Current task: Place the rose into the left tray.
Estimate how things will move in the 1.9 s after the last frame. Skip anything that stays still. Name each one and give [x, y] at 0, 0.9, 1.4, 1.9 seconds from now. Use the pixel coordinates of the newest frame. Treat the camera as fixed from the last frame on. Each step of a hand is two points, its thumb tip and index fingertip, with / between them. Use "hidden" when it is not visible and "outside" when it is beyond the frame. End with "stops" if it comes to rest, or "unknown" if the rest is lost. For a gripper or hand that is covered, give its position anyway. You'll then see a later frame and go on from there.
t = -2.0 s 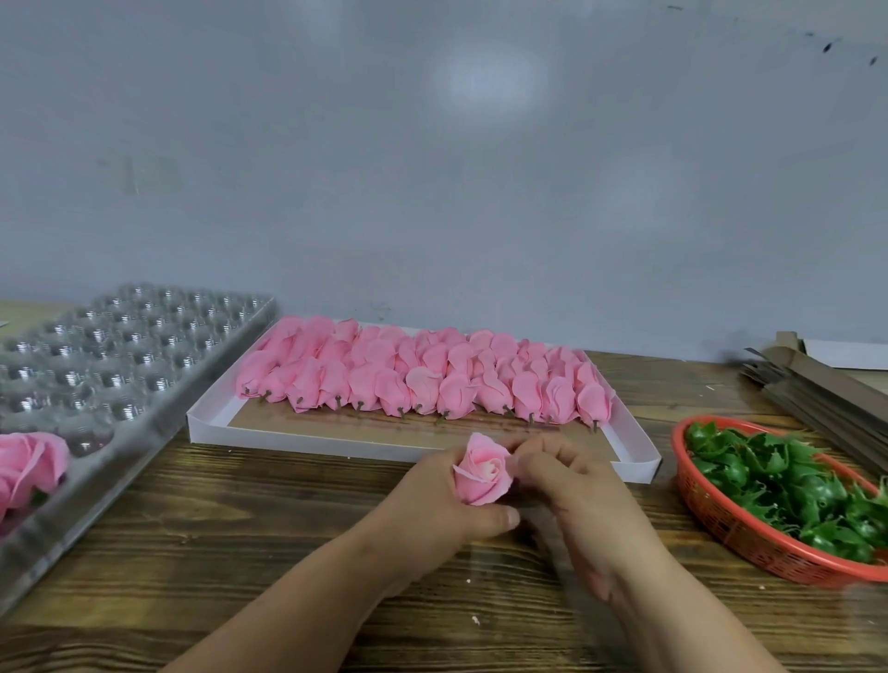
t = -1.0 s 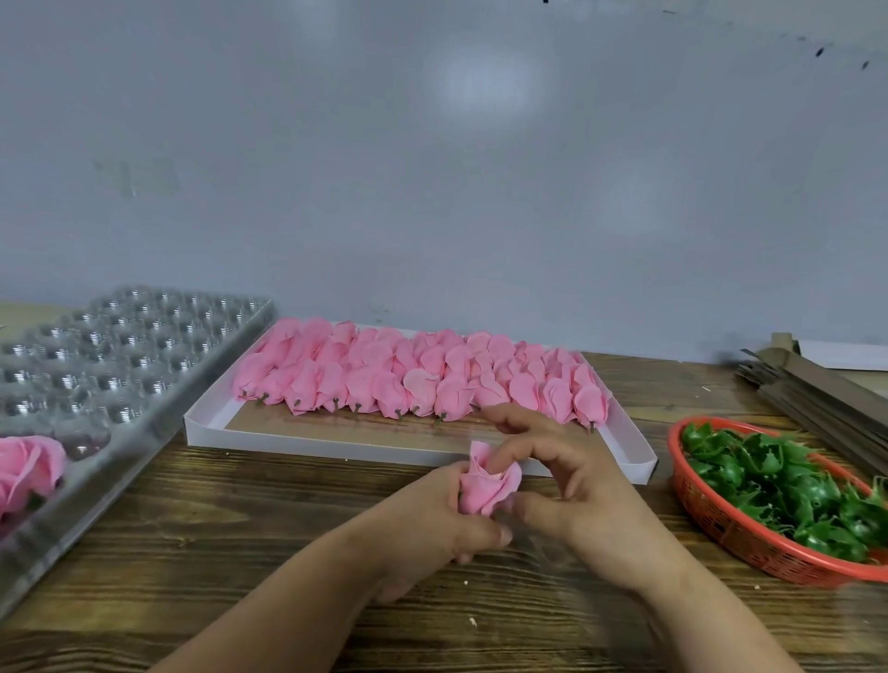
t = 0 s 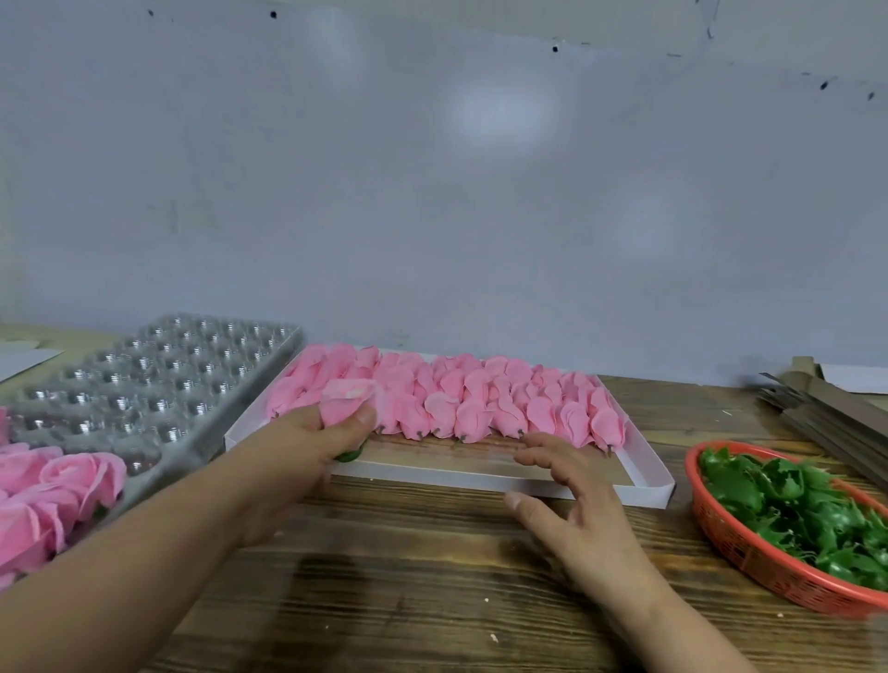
pink rose with green sepal: [348, 408] [51, 342] [54, 369] [55, 389]
left hand: [381, 407]/[388, 436] [71, 367]/[58, 354] unknown
right hand: [502, 500]/[506, 463] [494, 511]/[496, 475] stops

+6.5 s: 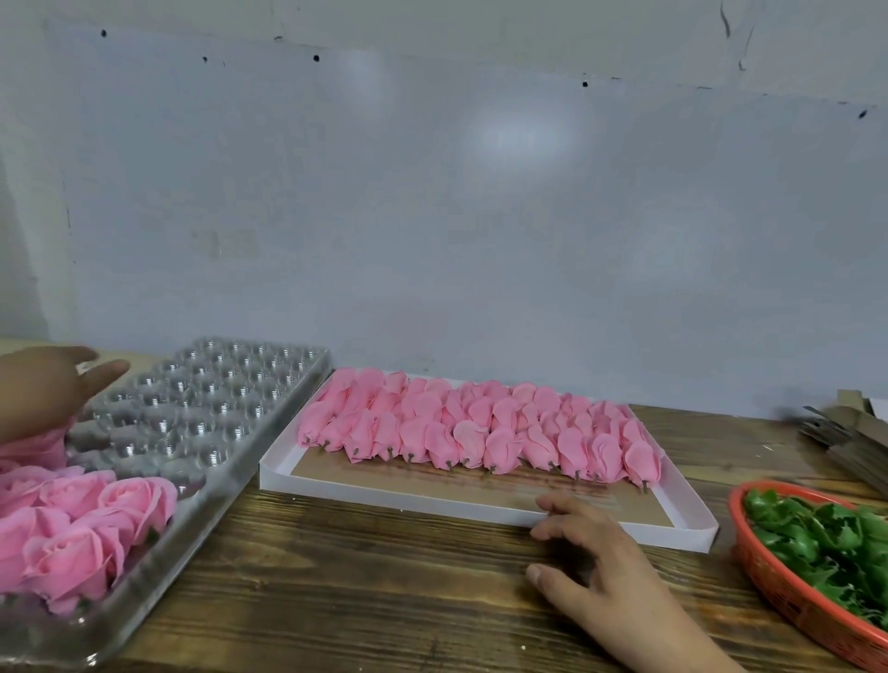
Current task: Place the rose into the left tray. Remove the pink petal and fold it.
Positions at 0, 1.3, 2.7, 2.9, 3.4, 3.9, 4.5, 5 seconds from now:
pink foam rose bud: [641, 463] [641, 463] [641, 463] [641, 463] [627, 456] [609, 476] [575, 515] [549, 533]
flat pink petal piece: hidden hidden hidden hidden hidden hidden [599, 465] [611, 487]
left hand: [121, 359]/[98, 364] [192, 440]/[180, 447] [544, 539]/[523, 578] [546, 541]/[527, 576] [545, 540]/[525, 579] [547, 542]/[524, 581] [531, 511]/[526, 558] [534, 523]/[550, 528]
right hand: [522, 570]/[520, 534] [521, 570]/[529, 544] [629, 477]/[620, 474] [669, 466]/[668, 479] [642, 465]/[634, 459] [641, 461]/[628, 456] [576, 510]/[575, 518] [559, 543]/[557, 531]

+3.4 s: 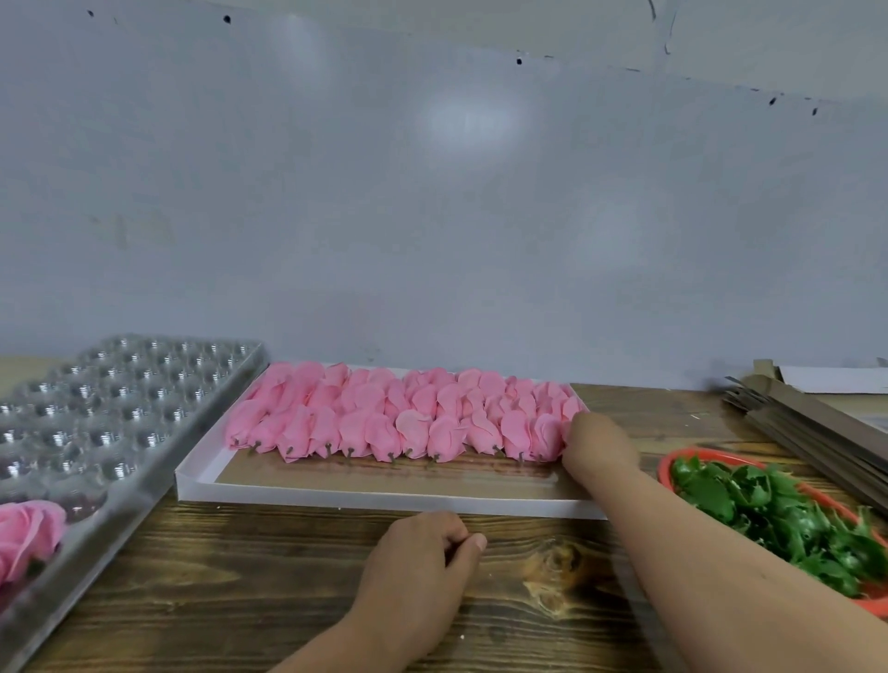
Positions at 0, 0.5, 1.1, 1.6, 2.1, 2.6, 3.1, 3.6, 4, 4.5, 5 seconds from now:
pink foam rose bud: [566, 434] [547, 456] [508, 501] [484, 521] [503, 473] [420, 505] [412, 496] [428, 477] stops
flat pink petal piece: hidden hidden [531, 448] [540, 471] stops
left hand: [485, 527]/[464, 568] [486, 528]/[463, 570] [469, 499]/[464, 547] [473, 510]/[490, 514] [484, 502]/[464, 494] [480, 495]/[501, 485] [445, 451]/[475, 478] [507, 496]/[504, 475] [491, 513]/[506, 480] [505, 490]/[501, 472] [493, 486]/[512, 490]
right hand: [582, 442]/[575, 436] [581, 438]/[570, 434] [514, 494]/[512, 502] [498, 528]/[495, 517] [508, 486]/[504, 468] [432, 527]/[439, 482] [417, 544]/[436, 518] [435, 527]/[442, 499] [445, 523]/[427, 512] [432, 530]/[432, 546] [434, 528]/[428, 533]

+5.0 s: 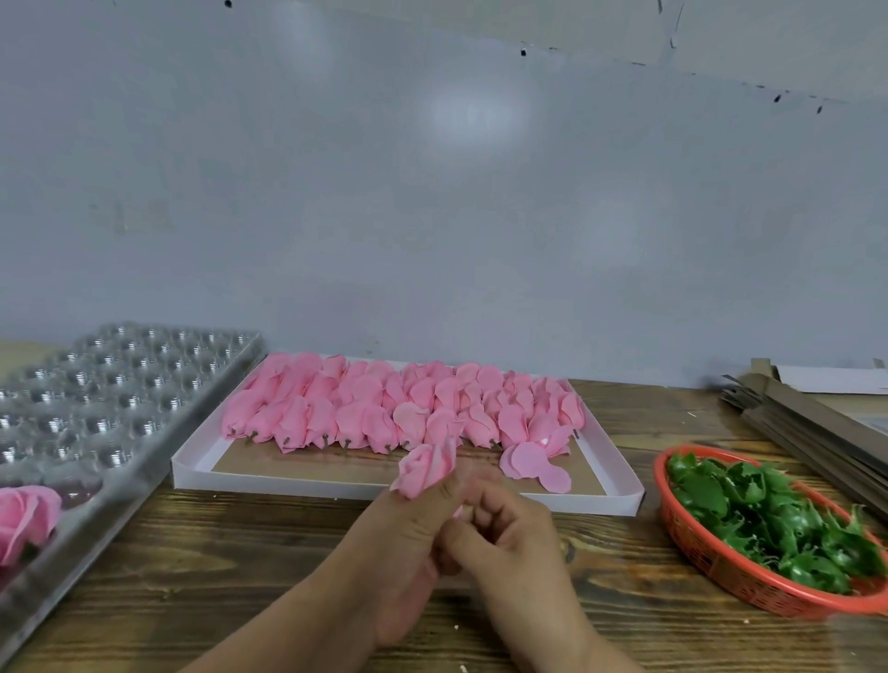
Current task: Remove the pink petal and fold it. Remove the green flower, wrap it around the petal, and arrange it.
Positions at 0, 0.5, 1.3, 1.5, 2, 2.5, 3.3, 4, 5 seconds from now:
pink foam rose bud: [426, 469] [422, 474] [419, 470] [414, 468] [415, 475] [418, 474] [421, 496] [424, 501] [427, 503]
left hand: [489, 478]/[508, 482] [478, 470]/[483, 476] [490, 493]/[512, 500] [490, 481]/[509, 496] [458, 463]/[488, 501] [494, 478]/[505, 493] [465, 476]/[465, 513] [469, 485]/[465, 520] [472, 483]/[469, 523]
right hand: [429, 519]/[424, 524] [419, 535]/[414, 516] [427, 524]/[416, 543] [429, 514]/[408, 522] [423, 524]/[431, 546] [429, 511]/[434, 539] [731, 539]/[738, 554] [756, 479]/[755, 486] [731, 453]/[724, 461]

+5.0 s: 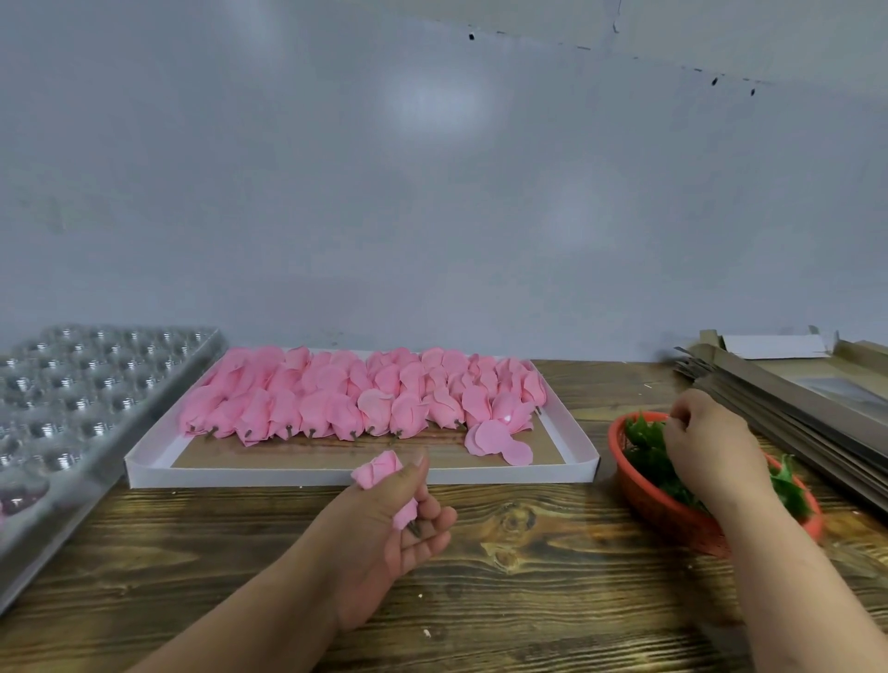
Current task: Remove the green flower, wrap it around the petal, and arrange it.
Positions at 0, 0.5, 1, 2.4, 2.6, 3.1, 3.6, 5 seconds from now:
pink foam rose bud: [386, 480] [367, 465] [373, 471] [353, 468] [352, 469] [348, 470] [373, 468] [380, 476]
green plastic sepal: hidden [466, 495] [430, 510] [395, 484] [395, 481] [387, 491] [405, 481] [415, 488]
left hand: [430, 458]/[427, 497] [390, 431]/[410, 473] [402, 427]/[449, 449] [359, 416]/[403, 459] [359, 417]/[405, 452] [348, 417]/[408, 446] [367, 415]/[439, 429] [388, 416]/[472, 458]
right hand: [675, 416]/[669, 424] [448, 463]/[456, 473] [432, 434]/[391, 475] [398, 507]/[398, 514] [402, 499]/[405, 492] [391, 507]/[370, 495] [405, 506]/[385, 509] [398, 499]/[395, 482]

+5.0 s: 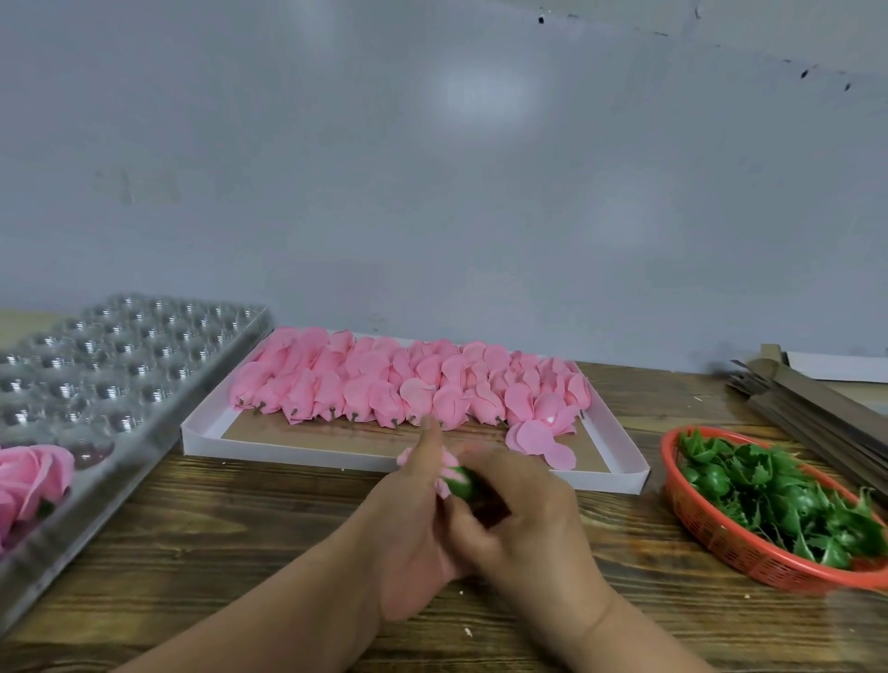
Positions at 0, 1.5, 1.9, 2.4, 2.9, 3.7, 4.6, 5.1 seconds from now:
pink foam rose bud: [429, 468] [439, 447] [434, 447] [469, 474] [472, 475] [501, 538] [474, 485] [465, 471]
left hand: [440, 407]/[522, 457] [499, 496]/[522, 466] [498, 461]/[487, 498] [517, 503]/[508, 515] [523, 523]/[541, 474] [540, 562]/[533, 542] [523, 511]/[529, 507] [493, 510]/[507, 480]
right hand: [447, 492]/[444, 475] [432, 506]/[411, 484] [492, 470]/[485, 472] [506, 449]/[495, 447] [474, 521]/[464, 458] [475, 513]/[479, 523] [484, 468]/[488, 484] [459, 492]/[457, 485]

